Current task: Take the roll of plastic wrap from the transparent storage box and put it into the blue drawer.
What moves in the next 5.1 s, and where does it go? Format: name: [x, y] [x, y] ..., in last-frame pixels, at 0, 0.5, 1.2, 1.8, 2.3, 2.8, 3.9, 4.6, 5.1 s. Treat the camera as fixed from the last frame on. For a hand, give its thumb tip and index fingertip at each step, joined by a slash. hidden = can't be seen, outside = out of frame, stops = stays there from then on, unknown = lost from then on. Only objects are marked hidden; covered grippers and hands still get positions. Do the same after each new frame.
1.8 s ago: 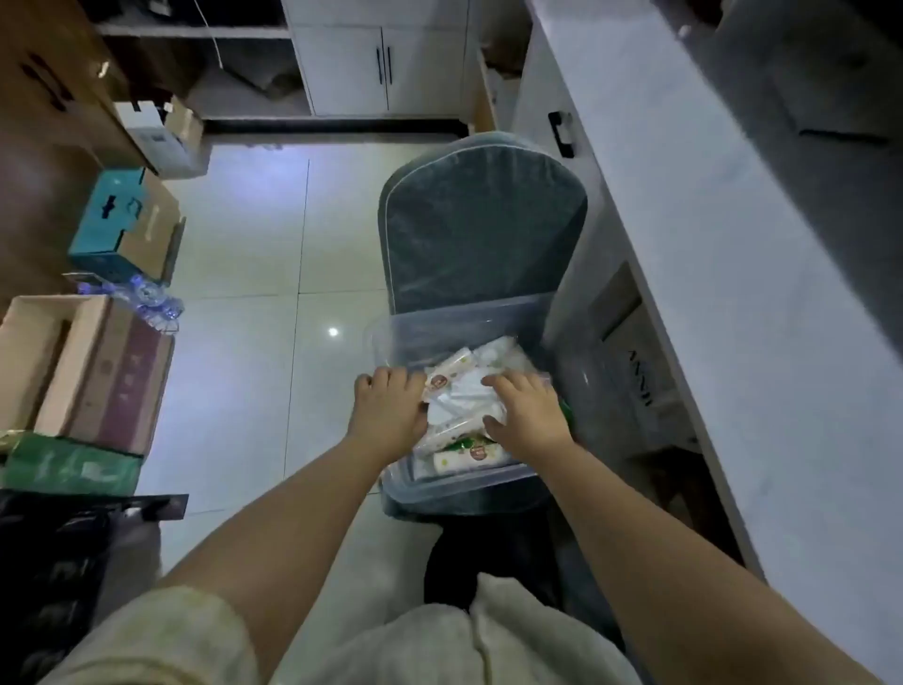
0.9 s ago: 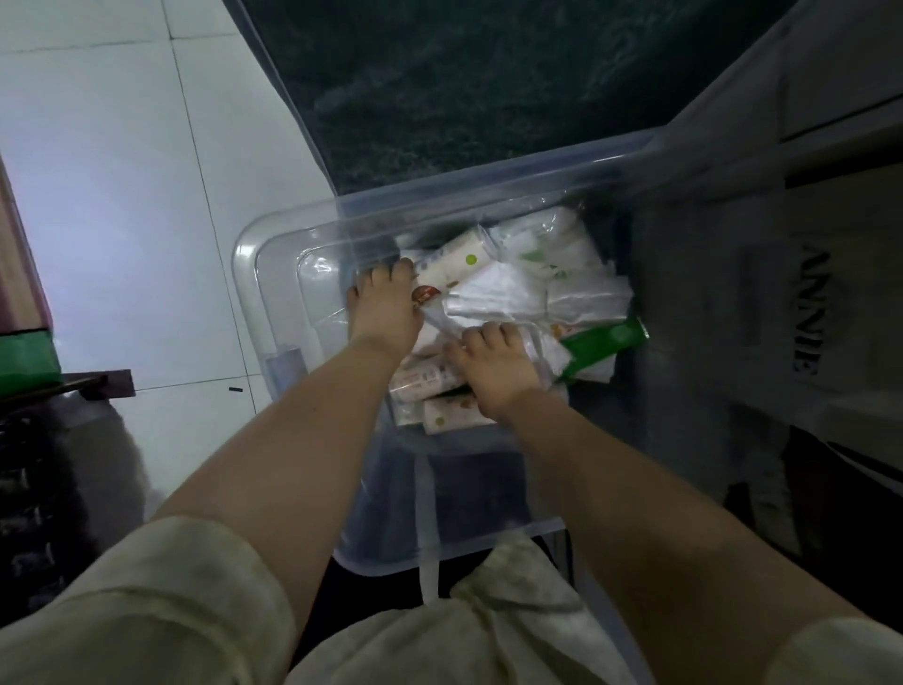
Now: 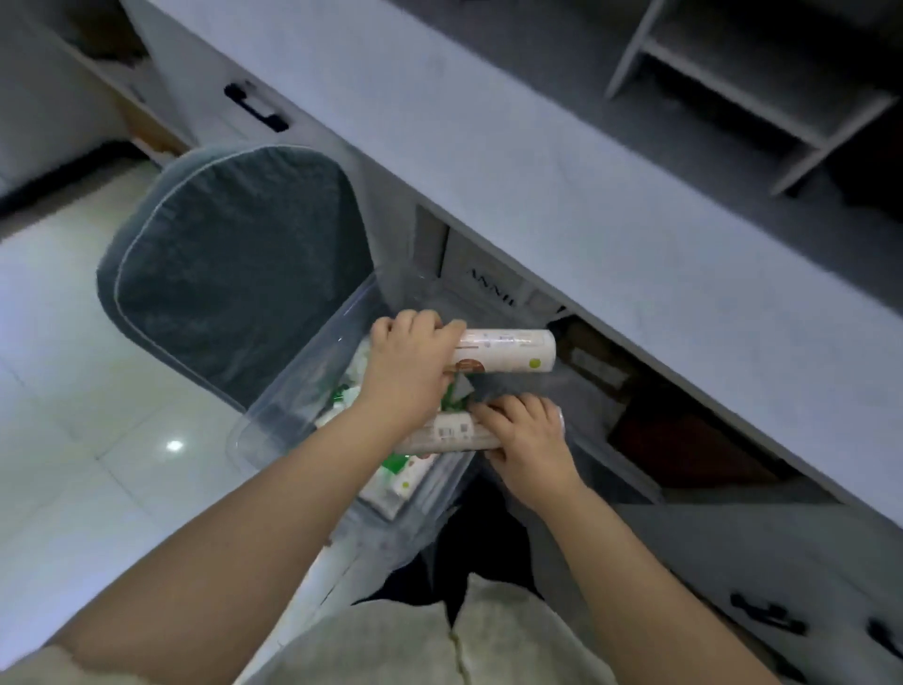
labelled plastic wrap roll with green dot: [470, 350] outside outside outside outside outside outside outside outside
labelled plastic wrap roll with barcode: [473, 429] [858, 568] outside outside outside outside outside stops
left hand: [450, 369]/[459, 321] outside outside outside outside outside outside outside outside
right hand: [490, 458]/[475, 413] [866, 614]/outside outside outside outside outside outside outside outside

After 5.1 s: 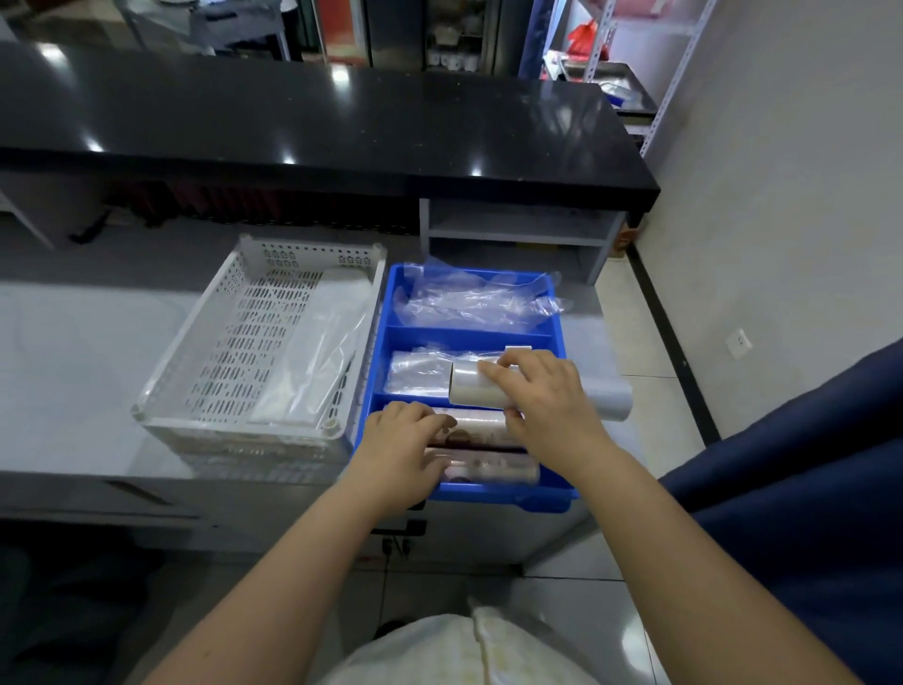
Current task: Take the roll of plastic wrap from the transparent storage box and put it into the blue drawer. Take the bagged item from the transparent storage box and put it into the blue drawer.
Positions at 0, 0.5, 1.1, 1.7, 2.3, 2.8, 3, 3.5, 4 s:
unlabelled clear cling film roll: [540, 391] [466, 428] stops
left hand: [451, 454]/[453, 415] [362, 404]/[366, 371] [200, 456]/[198, 421] outside outside outside outside outside outside
right hand: [513, 404]/[487, 363] [434, 444]/[405, 402] [272, 441]/[246, 413] outside outside outside outside outside outside

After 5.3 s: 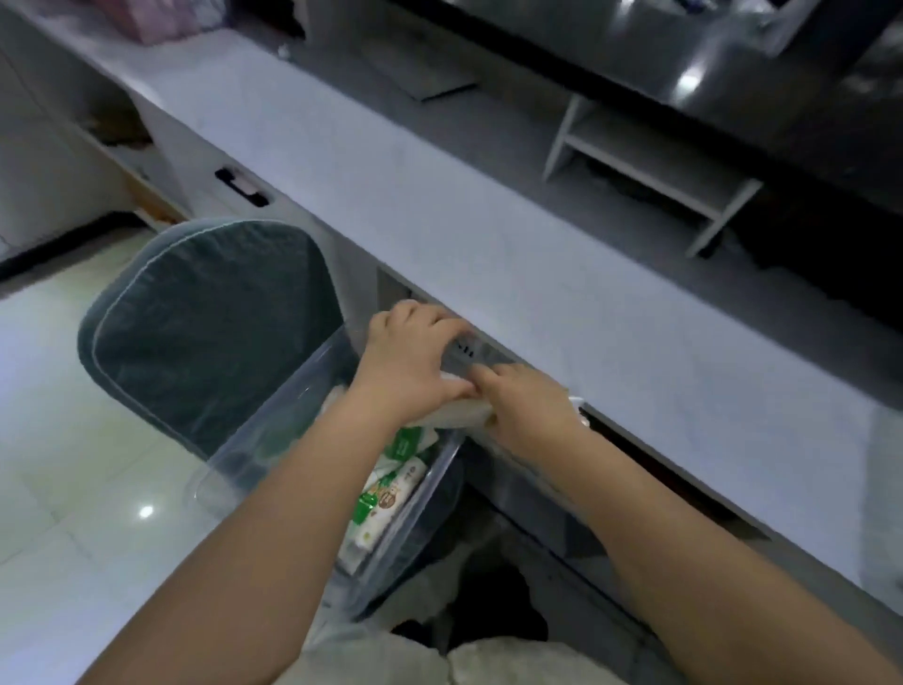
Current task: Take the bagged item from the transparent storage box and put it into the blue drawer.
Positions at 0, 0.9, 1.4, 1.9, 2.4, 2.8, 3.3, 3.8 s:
bagged bundle of whitish items: [487, 408] outside outside outside outside outside outside outside
left hand: [486, 384]/[472, 329] outside outside outside outside outside outside outside
right hand: [484, 412]/[475, 385] outside outside outside outside outside outside outside

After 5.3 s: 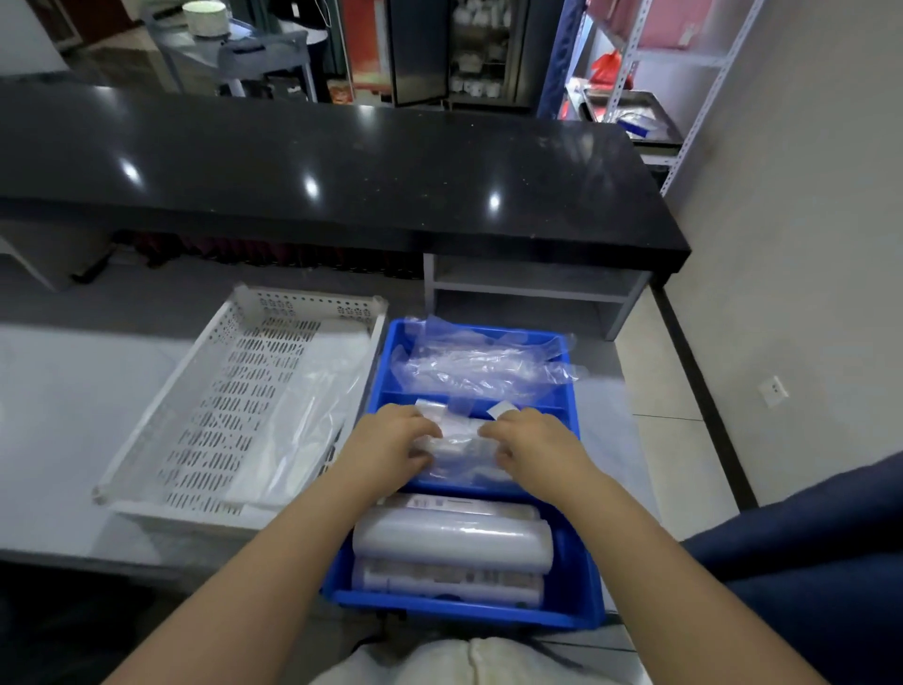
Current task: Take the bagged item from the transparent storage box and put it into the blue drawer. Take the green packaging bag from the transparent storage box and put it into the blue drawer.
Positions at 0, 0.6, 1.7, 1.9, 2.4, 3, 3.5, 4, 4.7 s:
left hand: [432, 455]/[442, 431] [348, 430]/[346, 399] outside outside outside outside outside outside outside
right hand: [502, 449]/[480, 433] [384, 414]/[372, 395] outside outside outside outside outside outside outside

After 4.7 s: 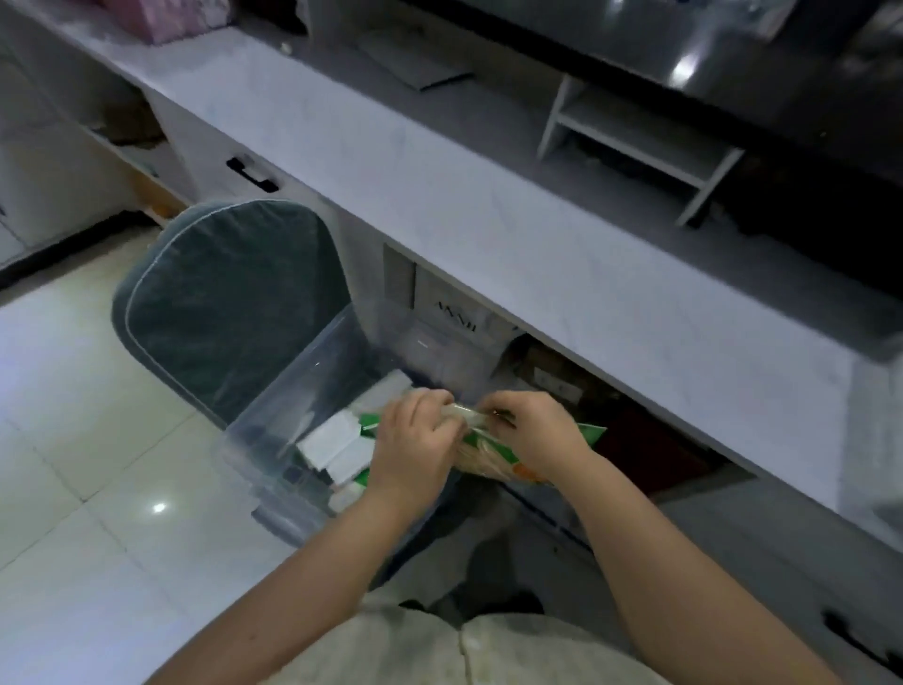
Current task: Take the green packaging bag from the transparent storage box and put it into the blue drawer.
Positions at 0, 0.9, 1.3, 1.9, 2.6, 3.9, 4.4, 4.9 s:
green pack of disposable gloves: [501, 449] outside outside outside outside outside outside outside
green pack of disposable gloves: [430, 424] outside outside outside outside outside stops
left hand: [453, 430]/[451, 425] outside outside outside outside outside outside outside
right hand: [486, 419]/[475, 407] outside outside outside outside outside outside outside

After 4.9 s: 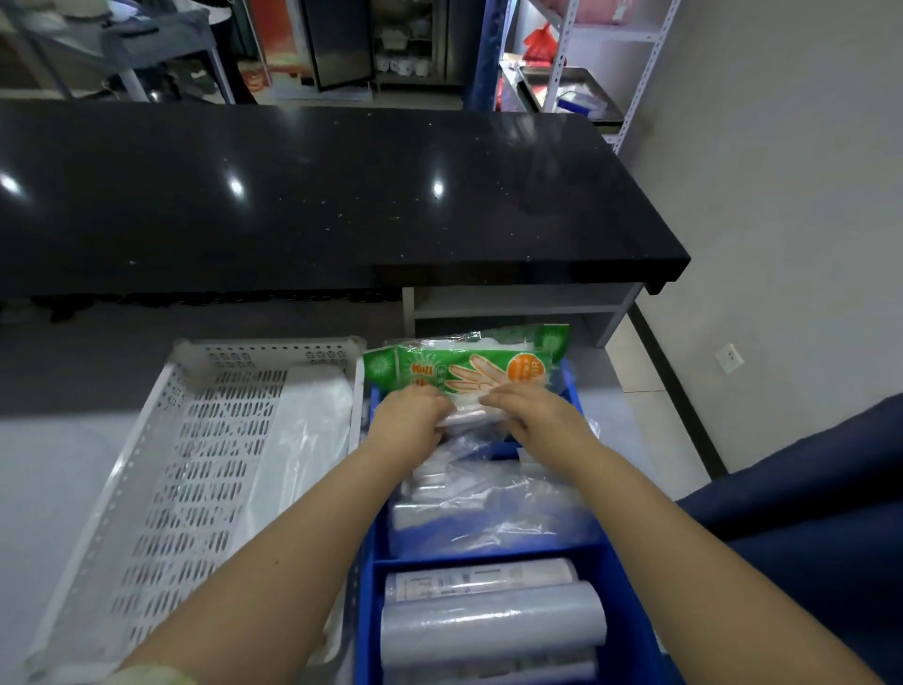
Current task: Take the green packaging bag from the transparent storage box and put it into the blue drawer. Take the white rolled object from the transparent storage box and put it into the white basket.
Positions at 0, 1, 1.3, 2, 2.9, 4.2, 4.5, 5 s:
loose clear plastic gloves: [477, 424] [507, 403] [507, 403] hidden hidden hidden hidden hidden
left hand: [444, 427]/[452, 416] [371, 424]/[367, 399] [135, 577]/[126, 540] outside outside outside outside outside
right hand: [506, 420]/[485, 398] [412, 420]/[390, 396] [194, 555]/[167, 533] outside outside outside outside outside

